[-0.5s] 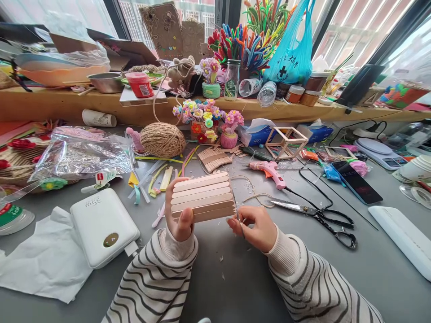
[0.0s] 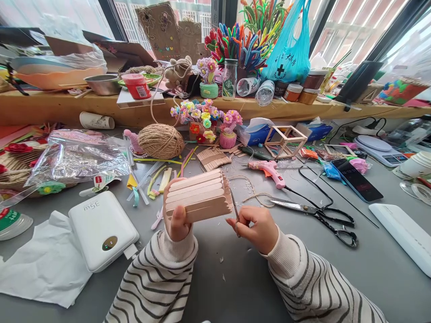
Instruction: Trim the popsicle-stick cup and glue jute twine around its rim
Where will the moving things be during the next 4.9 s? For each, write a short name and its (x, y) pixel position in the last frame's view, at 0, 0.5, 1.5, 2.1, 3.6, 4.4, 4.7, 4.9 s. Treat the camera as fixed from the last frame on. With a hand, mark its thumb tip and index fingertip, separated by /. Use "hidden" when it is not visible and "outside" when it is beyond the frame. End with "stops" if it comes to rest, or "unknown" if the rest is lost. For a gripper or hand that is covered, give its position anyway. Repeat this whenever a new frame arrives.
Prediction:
popsicle-stick cup: (200, 196) (202, 197) (201, 193) (204, 197) (207, 195) stops
small metal scissors: (236, 214) (238, 214) (238, 209) (239, 210) (243, 202) stops
left hand: (177, 206)/(182, 182) (181, 205)/(186, 181) (175, 197)/(186, 182) (179, 203)/(190, 183) (175, 190)/(190, 180) (182, 187)/(200, 181) stops
right hand: (228, 219)/(248, 233) (226, 223)/(246, 227) (232, 214)/(248, 227) (235, 216)/(251, 228) (237, 209)/(252, 220) (235, 214)/(250, 214) (239, 209)/(252, 214) (238, 208)/(250, 214)

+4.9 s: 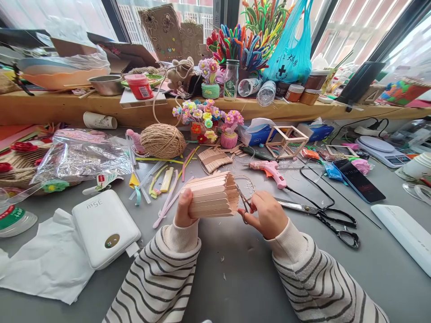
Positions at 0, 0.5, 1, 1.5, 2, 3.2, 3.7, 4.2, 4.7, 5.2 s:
popsicle-stick cup: (211, 195) (211, 194) (213, 196) (215, 199) (215, 199) (218, 198) (217, 196) (217, 196) (218, 199) (219, 200)
left hand: (188, 186)/(201, 181) (186, 184)/(203, 182) (189, 185)/(205, 181) (192, 187)/(205, 182) (193, 184)/(208, 182) (197, 182)/(212, 185) (200, 183)/(211, 182) (196, 183)/(211, 185) stops
right hand: (239, 207)/(252, 214) (238, 206)/(251, 216) (236, 211)/(251, 213) (244, 207)/(255, 214) (242, 208)/(255, 217) (245, 207)/(255, 212) (247, 204)/(255, 212) (247, 201)/(254, 214) (248, 206)/(257, 212) (251, 205)/(258, 214)

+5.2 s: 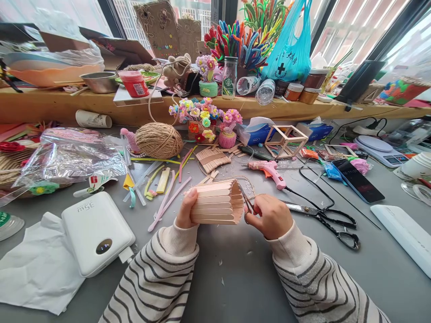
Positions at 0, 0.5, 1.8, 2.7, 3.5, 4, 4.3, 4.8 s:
popsicle-stick cup: (217, 202) (216, 201) (217, 207) (218, 207) (216, 211) (213, 211) stops
small metal scissors: (247, 202) (246, 203) (247, 200) (251, 201) (252, 199) (249, 196) (250, 197) (250, 192)
left hand: (195, 186)/(210, 187) (196, 182)/(212, 187) (195, 186)/(211, 189) (197, 187)/(211, 190) (189, 190)/(208, 187) (182, 192)/(204, 185) (182, 192)/(203, 185) (188, 185)/(213, 185)
right hand: (250, 206)/(257, 216) (244, 210)/(256, 218) (248, 209)/(255, 212) (251, 203)/(258, 213) (249, 201)/(258, 208) (253, 195)/(261, 204) (254, 195)/(262, 203) (253, 191)/(261, 197)

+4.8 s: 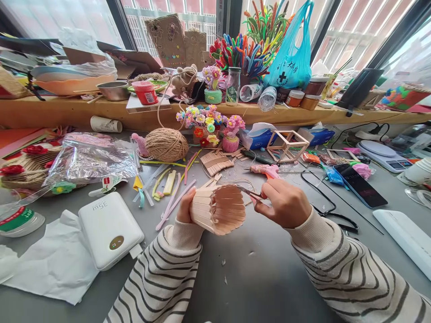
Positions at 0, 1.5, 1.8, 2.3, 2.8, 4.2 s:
right hand: (255, 193)/(263, 199) (257, 187)/(266, 189) (258, 185)/(266, 189) (258, 185)/(266, 191) (254, 190)/(264, 191) (257, 191)/(267, 190)

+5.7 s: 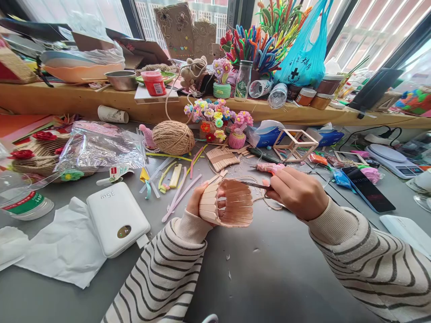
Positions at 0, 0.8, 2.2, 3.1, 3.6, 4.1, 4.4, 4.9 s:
popsicle-stick cup: (226, 203) (226, 206) (219, 197) (220, 194) (219, 193) (221, 195) stops
small metal scissors: (257, 186) (256, 188) (250, 179) (247, 177) (245, 175) (250, 179) (251, 179) (248, 176)
left hand: (209, 182)/(229, 186) (209, 181)/(229, 191) (199, 179)/(223, 182) stops
right hand: (265, 183)/(274, 189) (258, 196)/(271, 190) (248, 188)/(262, 176) (260, 174)/(268, 179) (262, 169)/(271, 181) (254, 188)/(269, 177) (254, 190)/(267, 172) (255, 180)/(266, 177)

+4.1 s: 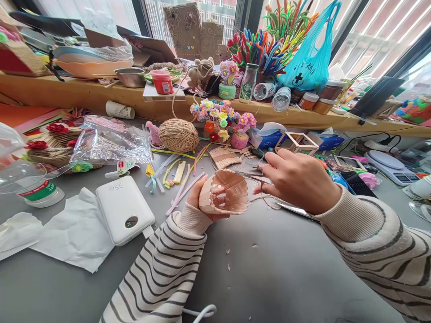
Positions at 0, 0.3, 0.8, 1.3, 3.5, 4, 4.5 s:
right hand: (257, 186)/(271, 176) (257, 188)/(269, 172) (257, 179)/(268, 177) (258, 173)/(267, 177) (261, 171)/(270, 176) (256, 188)/(266, 171) (261, 179)/(272, 174)

